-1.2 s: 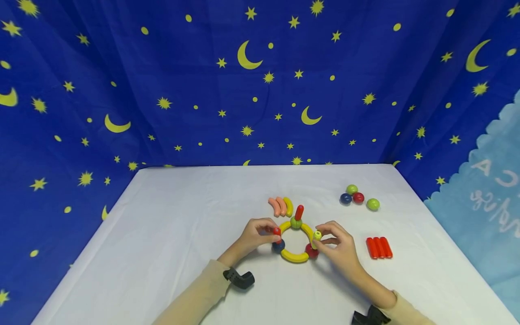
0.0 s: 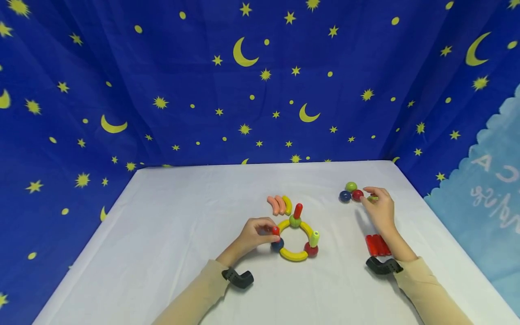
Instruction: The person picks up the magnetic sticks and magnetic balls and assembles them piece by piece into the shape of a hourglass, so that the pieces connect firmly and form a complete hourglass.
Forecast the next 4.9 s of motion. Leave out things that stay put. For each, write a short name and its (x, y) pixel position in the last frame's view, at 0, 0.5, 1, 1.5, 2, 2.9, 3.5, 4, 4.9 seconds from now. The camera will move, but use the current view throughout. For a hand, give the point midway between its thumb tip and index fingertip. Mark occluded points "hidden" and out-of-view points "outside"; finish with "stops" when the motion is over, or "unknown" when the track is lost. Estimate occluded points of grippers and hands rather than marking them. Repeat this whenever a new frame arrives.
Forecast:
light green magnetic stick: (314, 238) (314, 238) (314, 238) (314, 238) (314, 238) (310, 238) (305, 237) (304, 236) (303, 225)
green magnetic ball: (372, 200) (372, 204) (352, 198) (321, 220) (314, 227) (308, 225) (297, 226) (295, 226) (296, 221)
blue magnetic ball: (277, 245) (277, 245) (277, 245) (277, 245) (277, 245) (277, 245) (277, 245) (278, 251) (292, 254)
red magnetic ball: (311, 249) (311, 249) (311, 249) (311, 249) (311, 249) (311, 249) (311, 249) (310, 240) (307, 226)
green magnetic ball: (295, 221) (295, 221) (295, 221) (295, 221) (295, 221) (295, 221) (290, 222) (286, 222) (275, 226)
red magnetic stick: (275, 232) (275, 232) (275, 233) (275, 233) (276, 233) (280, 233) (287, 235) (286, 240) (294, 238)
red magnetic stick: (297, 210) (297, 210) (297, 210) (297, 210) (297, 210) (297, 210) (297, 210) (289, 211) (275, 215)
yellow curved magnetic stick: (293, 256) (293, 256) (293, 256) (293, 256) (293, 256) (293, 256) (293, 256) (297, 258) (306, 248)
yellow curved magnetic stick: (283, 225) (283, 225) (283, 225) (283, 225) (283, 225) (283, 225) (283, 225) (280, 232) (276, 245)
yellow curved magnetic stick: (307, 228) (307, 228) (307, 228) (307, 228) (307, 228) hidden hidden hidden (284, 221)
left hand: (277, 235) (277, 235) (276, 235) (276, 235) (276, 234) (280, 234) (287, 236) (284, 235) (272, 217)
right hand: (362, 193) (369, 201) (348, 196) (317, 218) (310, 226) (305, 237) (300, 237) (298, 235) (297, 225)

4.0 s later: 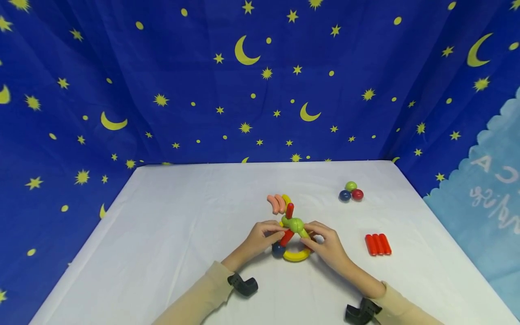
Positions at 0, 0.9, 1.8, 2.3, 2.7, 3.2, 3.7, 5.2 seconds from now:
light green magnetic stick: (304, 235) (303, 224) stops
blue magnetic ball: (278, 249) (292, 253) (295, 252) stops
red magnetic ball: (310, 240) (307, 225) stops
green magnetic ball: (286, 221) (275, 225) (270, 228) stops
red magnetic stick: (289, 210) (275, 213) (281, 222) stops
yellow curved magnetic stick: (297, 256) (306, 247) (308, 244) stops
yellow curved magnetic stick: (281, 231) (276, 244) (278, 246) stops
red magnetic stick: (385, 244) (385, 244) (385, 244) (385, 244) (385, 244) (385, 244) (387, 243) (291, 207)
left hand: (285, 234) (273, 216) (280, 223) (281, 225) stops
right hand: (298, 234) (297, 224) (296, 221) (298, 221) (339, 214) (379, 230) (384, 236) (288, 202)

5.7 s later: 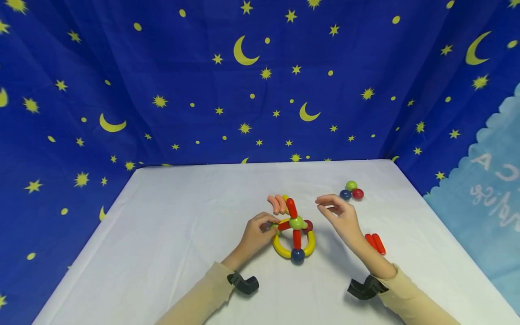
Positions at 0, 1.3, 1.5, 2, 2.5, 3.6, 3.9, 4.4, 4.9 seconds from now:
red magnetic stick: (379, 244) (378, 235) (363, 223) (315, 205) (305, 208) stops
red magnetic ball: (357, 194) (357, 194) (357, 194) (357, 194) (357, 194) (357, 194) (359, 194) (355, 179) (303, 182)
left hand: (277, 226) (277, 227) (277, 227) (277, 227) (277, 227) (288, 222) (289, 210) stops
right hand: (316, 203) (373, 225) (360, 213) (316, 198) (305, 201) (355, 188) (354, 194) (349, 176) (299, 181)

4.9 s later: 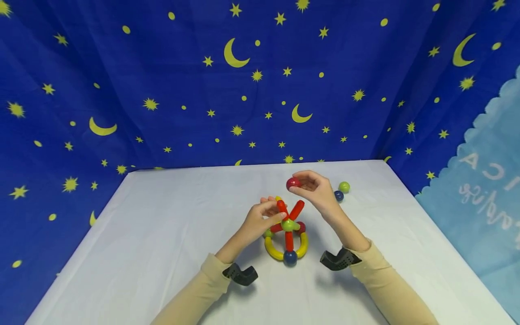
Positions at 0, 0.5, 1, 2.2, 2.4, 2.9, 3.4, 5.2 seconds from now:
red magnetic ball: (292, 184) (278, 194) (277, 196) (276, 196) stops
blue magnetic ball: (338, 196) (338, 196) (338, 196) (329, 197) (320, 187) (306, 194) (308, 196) (303, 196)
left hand: (284, 212) (280, 209) (274, 198) stops
right hand: (290, 182) (275, 193) (296, 179) (324, 195) (315, 186) (300, 193) (302, 187) (286, 207)

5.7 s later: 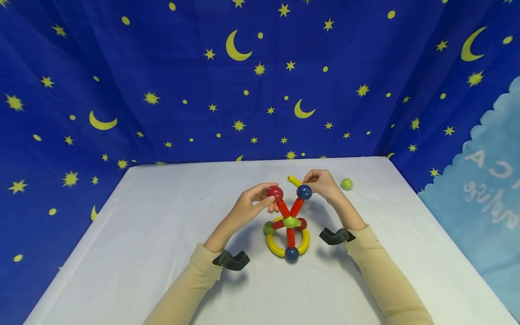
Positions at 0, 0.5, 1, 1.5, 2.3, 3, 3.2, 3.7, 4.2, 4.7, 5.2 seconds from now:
red magnetic stick: (364, 241) (364, 241) (364, 241) (364, 241) (364, 241) (364, 241) (364, 241) (364, 241) (360, 240) (315, 211) (297, 211)
red magnetic ball: (275, 193) (276, 194) (275, 195) (273, 196) (269, 204) (269, 209) stops
blue magnetic ball: (304, 192) (304, 192) (304, 192) (304, 192) (298, 186) (289, 183) stops
yellow curved magnetic stick: (296, 181) (291, 174) (287, 180) (288, 186) (279, 187) (274, 188) stops
left hand: (274, 192) (271, 188) (271, 187) (270, 189) (265, 198) (268, 190) stops
right hand: (300, 186) (295, 175) (292, 179) (292, 181) (292, 187) (284, 182) (293, 179) (350, 207) (353, 233) (313, 210) (295, 210)

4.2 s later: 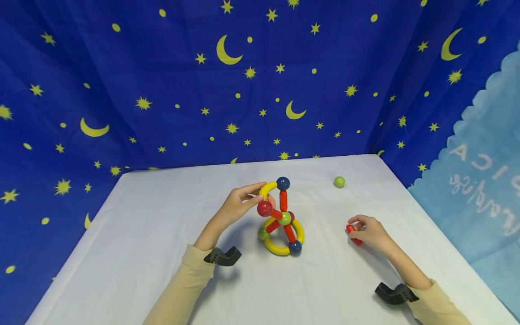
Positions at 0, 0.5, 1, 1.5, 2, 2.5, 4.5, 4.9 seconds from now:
red magnetic stick: (354, 236) (309, 209) (291, 209) stops
green magnetic ball: (339, 181) (339, 181) (339, 181) (339, 181) (339, 181) (333, 185) (296, 206) (296, 206)
right hand: (347, 230) (308, 207) (290, 208) (302, 192) (334, 177) (329, 182) (272, 201) unknown

